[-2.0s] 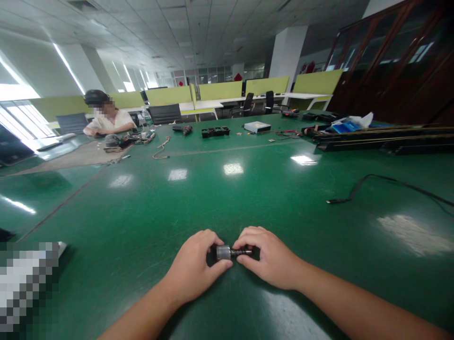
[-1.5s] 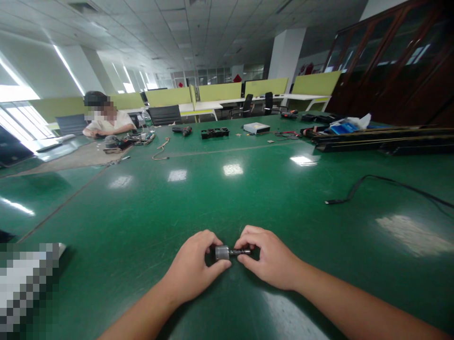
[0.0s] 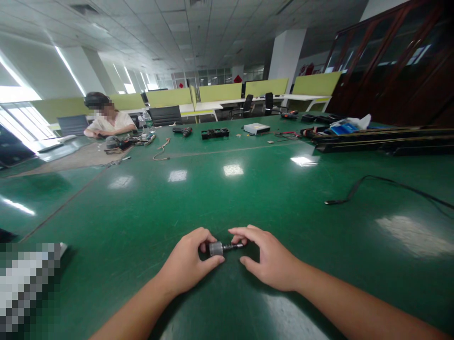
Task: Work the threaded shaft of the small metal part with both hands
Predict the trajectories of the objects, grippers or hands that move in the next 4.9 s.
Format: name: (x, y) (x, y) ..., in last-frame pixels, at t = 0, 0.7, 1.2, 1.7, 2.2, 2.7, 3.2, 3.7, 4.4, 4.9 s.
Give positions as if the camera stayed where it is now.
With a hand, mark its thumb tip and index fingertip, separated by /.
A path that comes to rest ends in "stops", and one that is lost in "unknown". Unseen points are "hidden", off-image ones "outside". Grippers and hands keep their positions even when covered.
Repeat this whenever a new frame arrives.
right hand: (246, 259)/(229, 234) (241, 257)/(231, 249) (240, 254)/(231, 252) (237, 258)/(229, 251) (238, 258)/(235, 253) (240, 254)/(237, 252) (247, 250)/(243, 251) (253, 244)/(249, 244) (246, 255)/(230, 232) (245, 254)/(231, 238)

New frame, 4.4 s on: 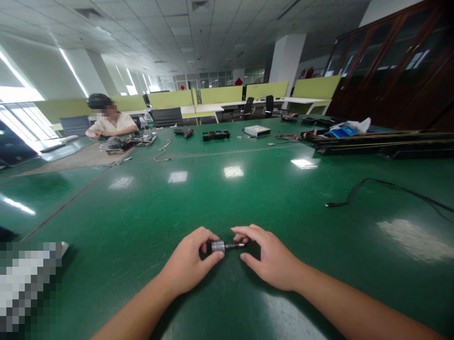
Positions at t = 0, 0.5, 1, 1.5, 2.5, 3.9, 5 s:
left hand: (220, 252)/(220, 247) (219, 253)/(220, 247) (217, 249)/(219, 242) (217, 247)/(218, 239) stops
right hand: (246, 256)/(231, 233) (245, 256)/(231, 239) (245, 255)/(230, 236) (243, 252)/(231, 227) (225, 247)/(224, 242) (239, 242)/(238, 240) (234, 247)/(219, 228)

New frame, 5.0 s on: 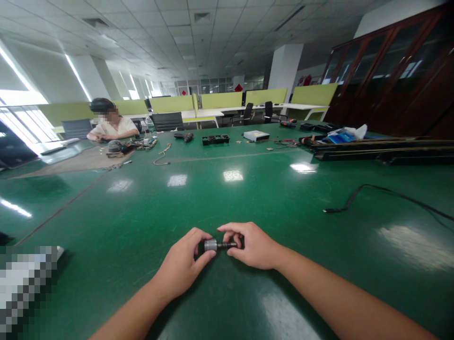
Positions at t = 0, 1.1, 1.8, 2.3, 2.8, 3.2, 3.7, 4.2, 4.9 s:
right hand: (232, 254)/(217, 233) (225, 254)/(220, 248) (227, 255)/(221, 249) (229, 254)/(223, 250) (230, 253)/(227, 250) (233, 252)/(231, 250) (236, 251)/(235, 250) (242, 246)/(239, 246) (233, 255)/(218, 235)

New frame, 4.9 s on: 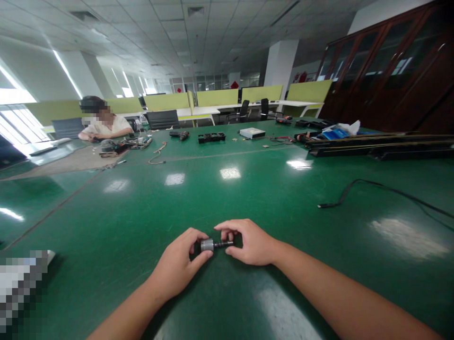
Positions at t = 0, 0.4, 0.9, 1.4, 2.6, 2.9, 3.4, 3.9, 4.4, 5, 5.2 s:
right hand: (230, 252)/(214, 234) (220, 252)/(215, 246) (221, 252)/(219, 249) (225, 252)/(222, 250) (232, 251)/(230, 248) (235, 250)/(233, 247) (241, 247)/(238, 246) (229, 253)/(217, 238) (220, 247)/(217, 249) (219, 251)/(218, 249) (220, 251)/(218, 249)

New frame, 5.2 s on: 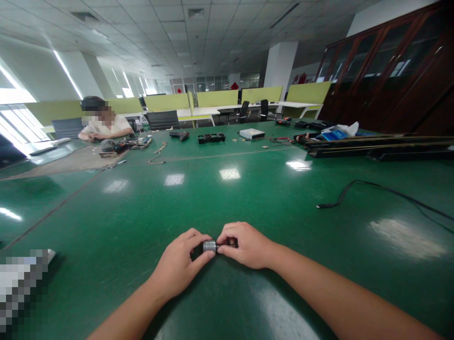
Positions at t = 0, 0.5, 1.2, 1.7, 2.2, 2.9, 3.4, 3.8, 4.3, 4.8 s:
right hand: (219, 251)/(217, 249) (221, 251)/(219, 250) (227, 251)/(225, 250) (231, 251)/(229, 248) (241, 247)/(239, 246) (229, 255)/(216, 239) (228, 254)/(219, 243) (228, 254)/(219, 243) (228, 254)/(219, 245) (223, 255)/(218, 248)

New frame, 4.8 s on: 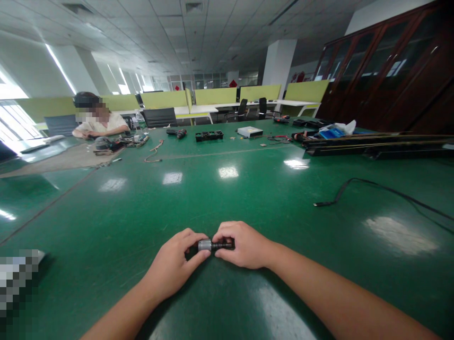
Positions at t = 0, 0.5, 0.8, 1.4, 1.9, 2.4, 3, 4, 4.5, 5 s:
right hand: (219, 255)/(213, 248) (216, 252)/(212, 248) (219, 252)/(216, 249) (224, 253)/(221, 251) (222, 255)/(223, 249) (222, 253)/(223, 248) (222, 254)/(222, 249) (238, 245)/(237, 244) (229, 250)/(225, 245) (226, 251)/(213, 234)

